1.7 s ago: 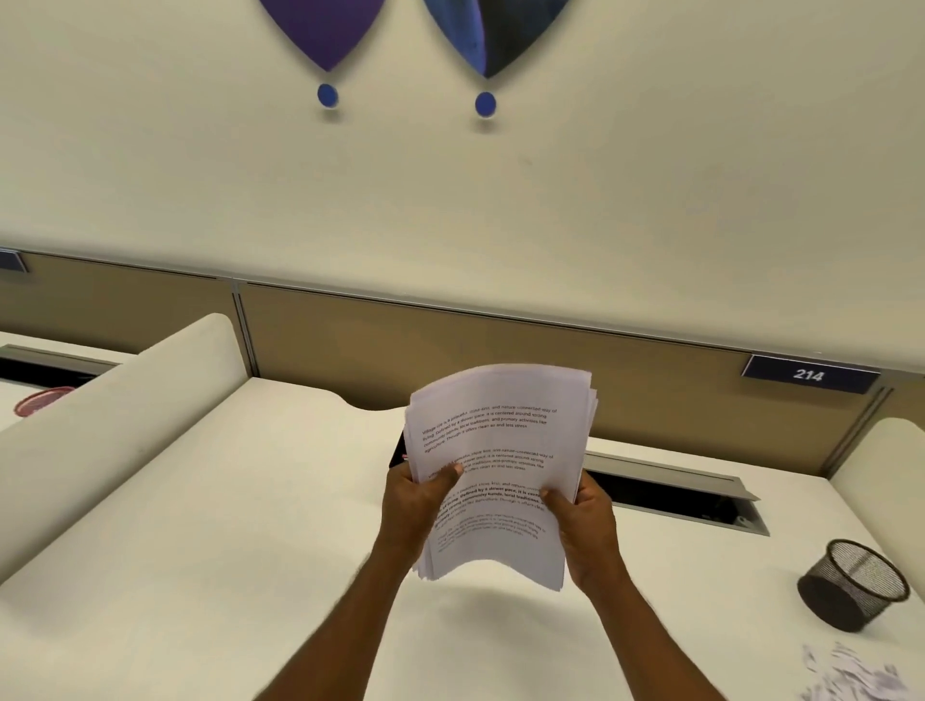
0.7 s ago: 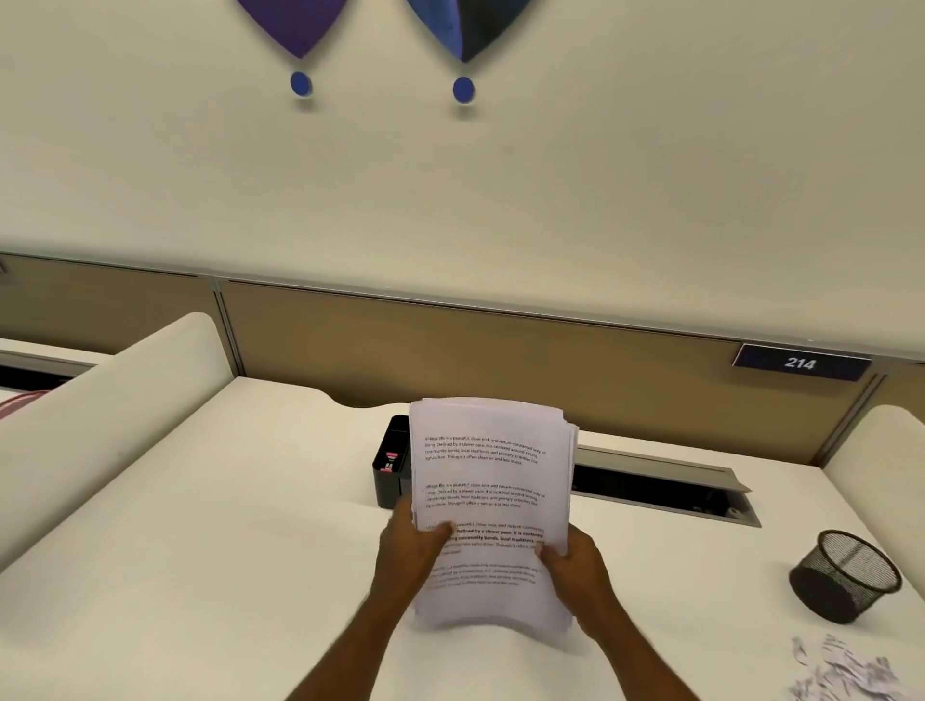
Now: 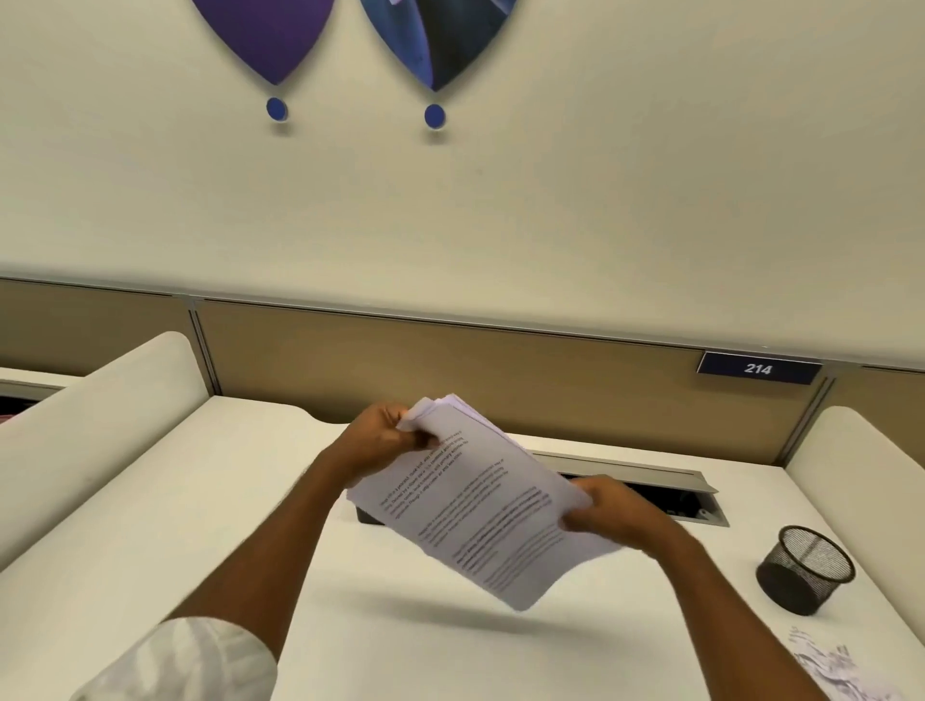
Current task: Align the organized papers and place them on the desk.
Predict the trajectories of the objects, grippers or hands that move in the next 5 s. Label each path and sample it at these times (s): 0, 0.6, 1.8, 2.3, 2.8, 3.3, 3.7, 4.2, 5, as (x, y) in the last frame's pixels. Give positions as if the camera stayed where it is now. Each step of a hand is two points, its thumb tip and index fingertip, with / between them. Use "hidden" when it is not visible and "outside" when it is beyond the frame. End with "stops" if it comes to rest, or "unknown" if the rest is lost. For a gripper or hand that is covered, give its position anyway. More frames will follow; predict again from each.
stack of printed papers: (477, 503) (493, 516) (520, 530) (516, 503) (519, 500) (515, 528) (527, 504) (506, 497) (502, 555)
left hand: (436, 436)/(432, 447) (411, 495)/(413, 488) (459, 495)/(426, 420) (489, 470)/(485, 467) (483, 488)/(482, 488) (479, 511)/(475, 511) (486, 455)/(428, 392) (459, 445)/(452, 452) (429, 562)/(424, 549)
right hand: (566, 525)/(557, 515) (578, 517)/(575, 494) (586, 494)/(576, 495) (600, 461)/(597, 451) (553, 484)/(558, 473) (543, 532)/(544, 515) (557, 490)/(550, 487) (612, 516)/(612, 513) (589, 559)/(584, 544)

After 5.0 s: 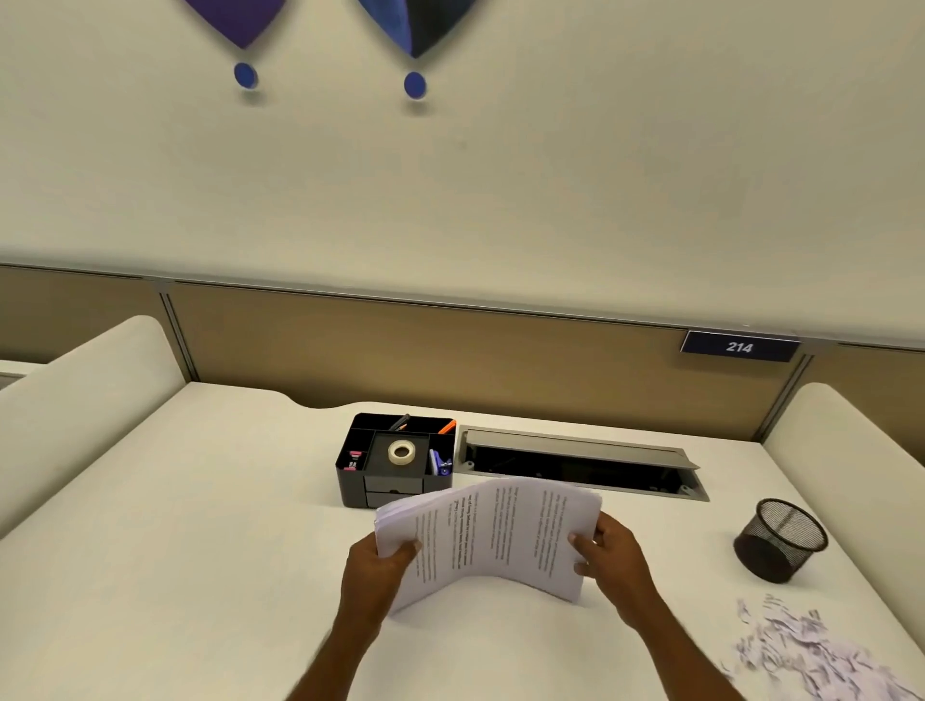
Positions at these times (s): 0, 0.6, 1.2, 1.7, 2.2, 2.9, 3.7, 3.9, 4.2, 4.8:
stack of printed papers: (488, 535) (515, 494) (489, 489) (489, 512) (485, 504) (328, 466) (284, 456) (299, 455) (308, 458) (315, 461)
left hand: (415, 544)/(410, 532) (459, 484)/(421, 413) (454, 468)/(461, 461) (447, 524)/(445, 508) (423, 519)/(425, 513) (224, 482)/(234, 466) (187, 434)/(200, 425) (211, 431)/(219, 421) (230, 429)/(236, 420) (235, 429)/(236, 430)
right hand: (574, 536)/(570, 522) (574, 442)/(561, 442) (555, 461)/(568, 426) (539, 511)/(534, 497) (544, 529)/(528, 518) (357, 484)/(339, 466) (277, 435)/(283, 418) (299, 434)/(301, 422) (311, 434)/(315, 423) (314, 436)/(319, 432)

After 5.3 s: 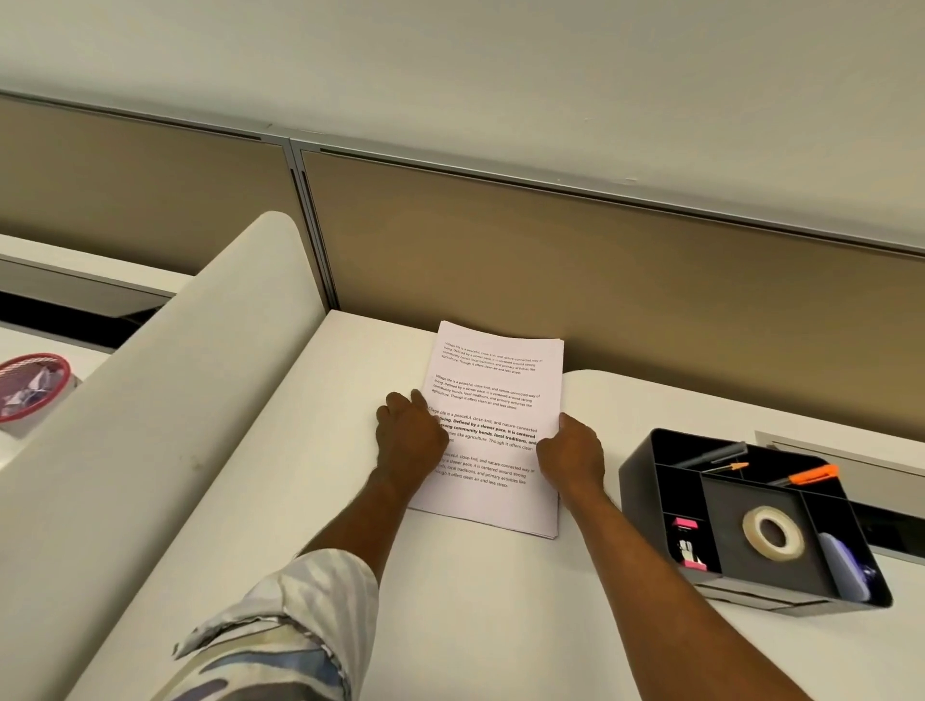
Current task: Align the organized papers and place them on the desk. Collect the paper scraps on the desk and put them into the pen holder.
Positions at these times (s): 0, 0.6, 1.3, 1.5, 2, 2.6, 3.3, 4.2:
stack of printed papers: (491, 429) (483, 411) (469, 359) stops
left hand: (432, 418)/(411, 392) (472, 492)/(445, 451) outside/(636, 675) outside outside outside outside outside
right hand: (549, 444)/(548, 437) (519, 488)/(534, 455) outside/(725, 693) outside outside outside outside outside

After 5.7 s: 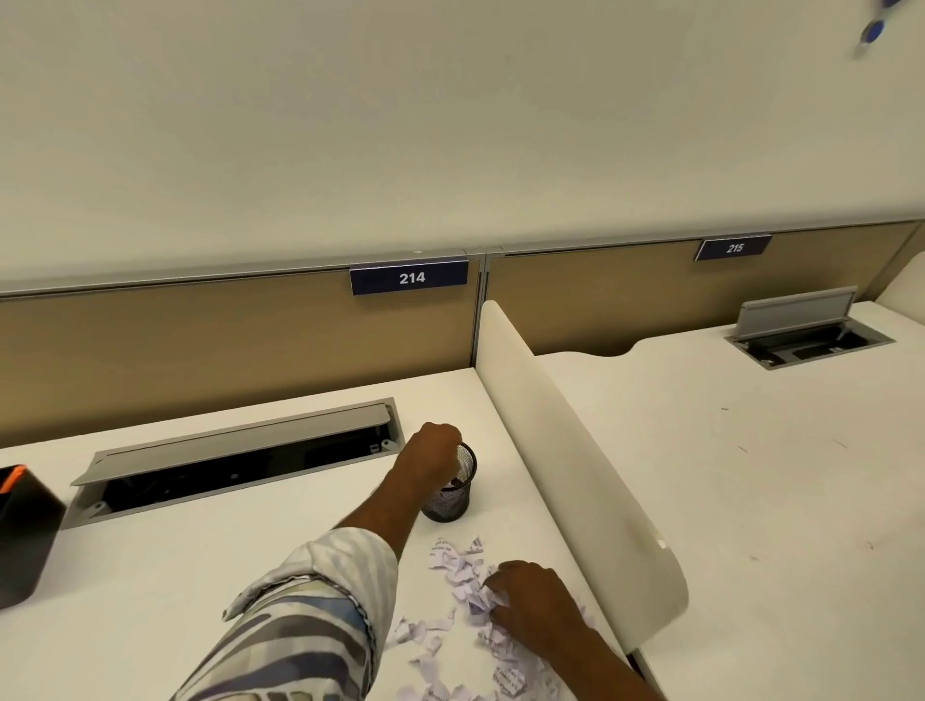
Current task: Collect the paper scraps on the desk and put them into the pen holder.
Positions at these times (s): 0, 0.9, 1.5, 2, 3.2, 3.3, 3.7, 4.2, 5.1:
torn paper scraps: (477, 614) (489, 637) (497, 629) (490, 604) (498, 624) (498, 624) (485, 669) (482, 680) (480, 659)
left hand: (447, 455)/(451, 442) (456, 619)/(423, 560) (458, 621)/(423, 556) (467, 647)/(433, 623) (459, 621)/(418, 565) (457, 643)/(407, 574) (452, 697)/(405, 634) (445, 657)/(410, 592) (434, 518)/(439, 516)
right hand: (490, 604)/(484, 573) (505, 594)/(492, 579) (489, 479)/(478, 478) (448, 460)/(435, 448) (498, 450)/(488, 431) (509, 482)/(502, 462) (487, 600)/(530, 569) (478, 649)/(497, 575) (494, 639)/(479, 616)

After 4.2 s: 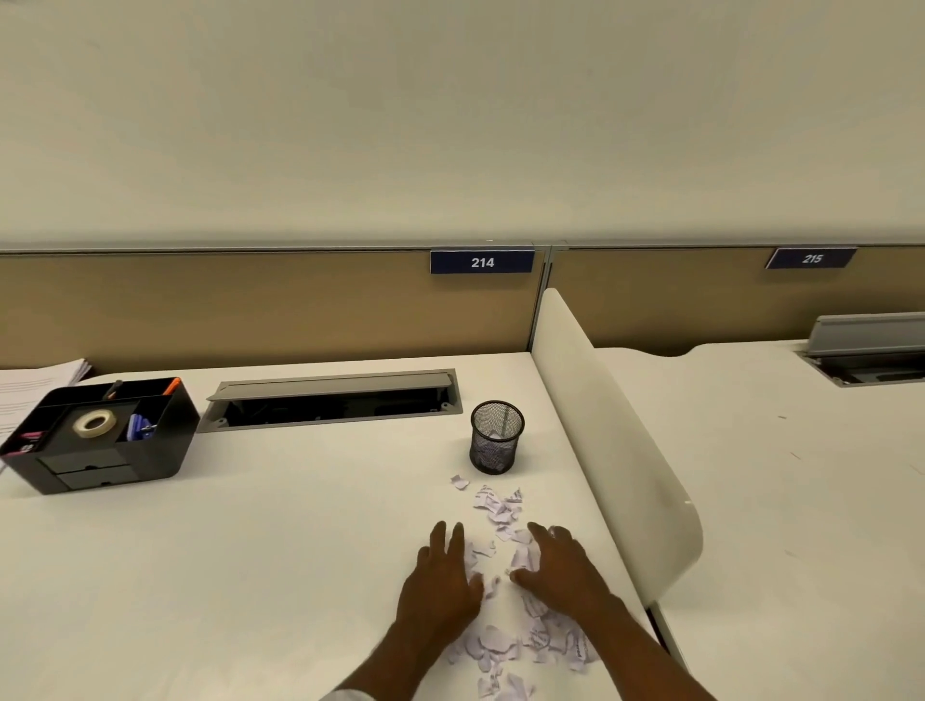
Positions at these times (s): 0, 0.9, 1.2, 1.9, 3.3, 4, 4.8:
torn paper scraps: (510, 600) (510, 581) (509, 538) (507, 527) (495, 560) (502, 434) (487, 421)
left hand: (480, 571)/(456, 517) (482, 457)/(487, 458) (496, 404)/(491, 410) (515, 391)/(497, 407) (472, 575)/(460, 525) (477, 584)/(455, 517) (487, 595)/(451, 516)
right hand: (509, 572)/(532, 520) (524, 567)/(513, 549) (516, 605)/(512, 575) (530, 566)/(516, 554) (491, 560)/(489, 509) (517, 435)/(507, 433) (490, 410)/(490, 402)

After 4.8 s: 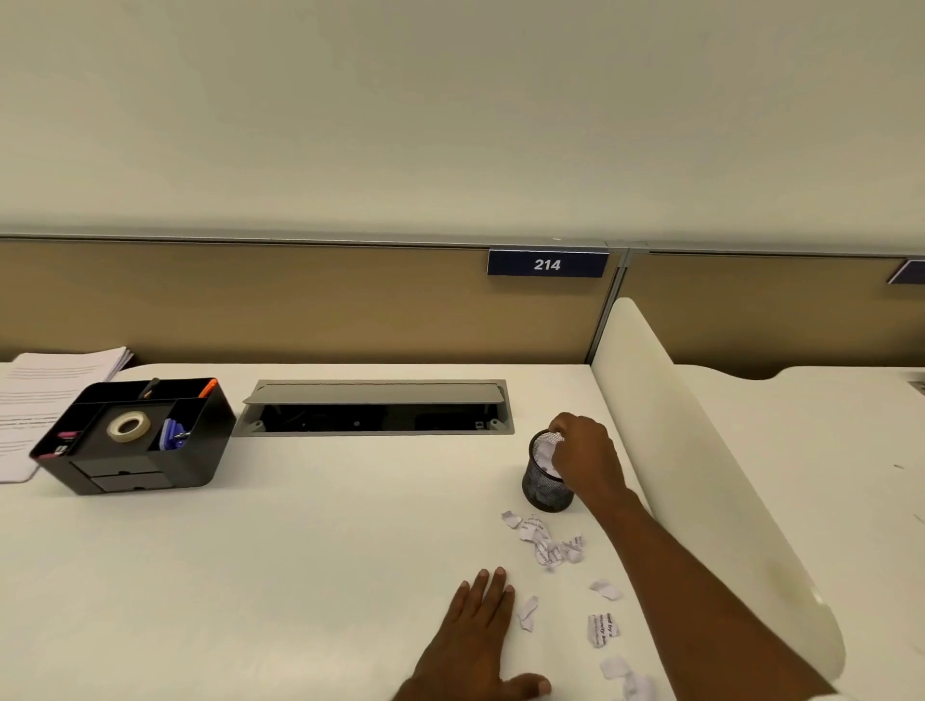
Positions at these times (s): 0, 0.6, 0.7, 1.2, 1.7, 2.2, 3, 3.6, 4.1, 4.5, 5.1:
torn paper scraps: (548, 454) outside outside (577, 680) (579, 669) (568, 625) (568, 573) (562, 568) (568, 584) (582, 472) (545, 452)
left hand: (546, 674)/(503, 565) outside/(549, 633) outside/(548, 649) (561, 688)/(537, 639) (566, 696)/(536, 610) (560, 635)/(559, 624) (561, 435)/(560, 436) (536, 431)/(535, 418) (507, 643)/(488, 613) (499, 600)/(484, 605) (494, 595)/(484, 602)
right hand: (553, 444)/(553, 433) (578, 677)/(623, 609) outside/(638, 633) (583, 697)/(615, 639) outside/(608, 631) (565, 641)/(568, 628) (570, 610)/(572, 608) (566, 609)/(566, 606) (590, 612)/(580, 615) (588, 473)/(583, 473) (555, 450)/(541, 437)

